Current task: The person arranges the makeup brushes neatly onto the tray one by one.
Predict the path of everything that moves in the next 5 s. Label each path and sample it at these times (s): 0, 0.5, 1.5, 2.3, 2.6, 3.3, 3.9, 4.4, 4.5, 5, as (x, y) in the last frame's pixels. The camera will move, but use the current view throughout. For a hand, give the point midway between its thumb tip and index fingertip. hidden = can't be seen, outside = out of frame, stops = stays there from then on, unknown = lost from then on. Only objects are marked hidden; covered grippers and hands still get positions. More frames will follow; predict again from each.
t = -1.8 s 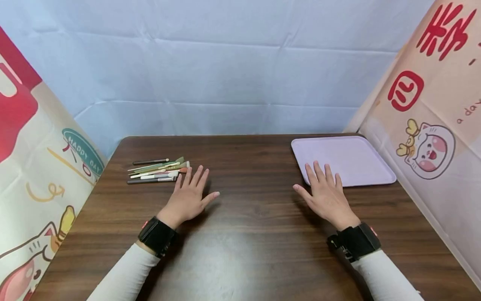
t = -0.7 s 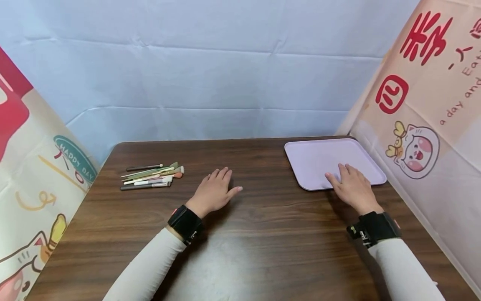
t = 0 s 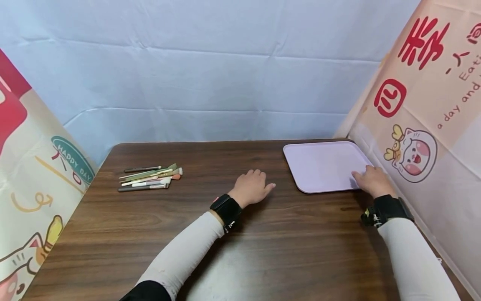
lilac plastic tray: (330, 166) (329, 165) (329, 166) (315, 172) (307, 174) (289, 182) (269, 190) (258, 193) (256, 194) (245, 197)
left hand: (274, 180) (293, 178) (300, 184) (282, 192) (274, 195) (250, 203) (230, 212) (215, 214) (213, 215) (200, 218)
right hand: (366, 170) (374, 175) (382, 175) (371, 177) (364, 178) (346, 199) (327, 205) (317, 208) (315, 209) (304, 212)

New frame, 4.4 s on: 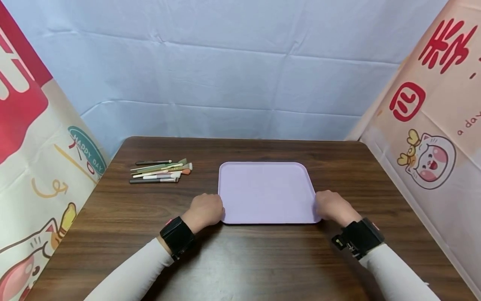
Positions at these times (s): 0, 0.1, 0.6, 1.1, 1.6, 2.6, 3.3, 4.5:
lilac plastic tray: (268, 192) (265, 193) (254, 195) (248, 196) stops
left hand: (224, 211) (221, 211) (209, 213) (202, 213) (201, 213) (179, 189) (167, 183) (166, 184)
right hand: (326, 210) (324, 211) (313, 213) (305, 213) stops

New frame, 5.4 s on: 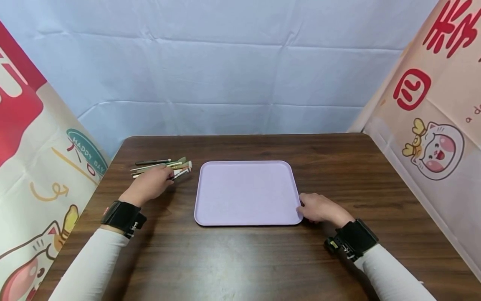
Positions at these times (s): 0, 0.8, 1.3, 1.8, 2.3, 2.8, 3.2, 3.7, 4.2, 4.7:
dark gray makeup brush: (171, 179) (189, 184) (202, 185) (218, 187) (234, 190) (246, 189) (257, 188) (270, 190) (278, 191) (285, 191)
left hand: (178, 181) (199, 182) (211, 181) (226, 185) (242, 186) (252, 187) (261, 186) (275, 187) (281, 188) (288, 189)

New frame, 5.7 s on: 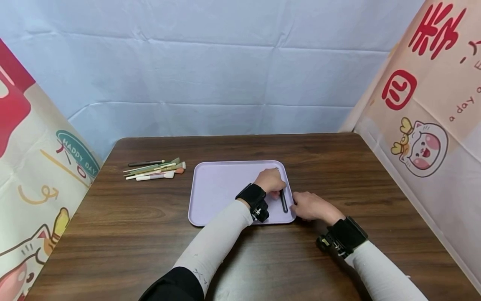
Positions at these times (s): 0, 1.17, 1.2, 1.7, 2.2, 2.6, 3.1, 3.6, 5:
left hand: (284, 188) (285, 186) (284, 185) (270, 173) (255, 170) (242, 168) (221, 168) (205, 169) (169, 176)

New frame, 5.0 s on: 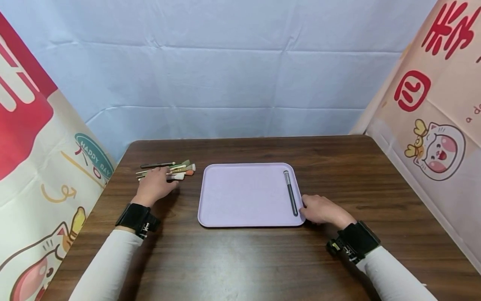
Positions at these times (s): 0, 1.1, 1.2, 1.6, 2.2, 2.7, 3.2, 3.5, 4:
white makeup brush: (168, 177) (168, 179) (168, 179) (169, 181) (177, 179) (185, 179) (194, 177) (200, 177) (206, 176)
left hand: (179, 177) (167, 179) (168, 180) (170, 184) (178, 183) (186, 182) (193, 182) (200, 182) (207, 182)

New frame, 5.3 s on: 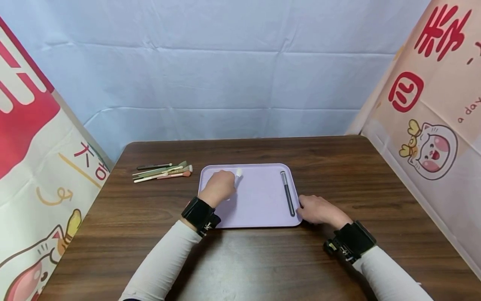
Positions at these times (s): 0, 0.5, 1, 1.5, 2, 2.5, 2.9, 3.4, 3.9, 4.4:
white makeup brush: (234, 184) (247, 187) (258, 188) (266, 189) (270, 190) (274, 190) stops
left hand: (237, 189) (250, 191) (261, 195) (269, 196) (273, 192) (278, 196) (280, 198) (283, 197) (282, 194) (270, 183)

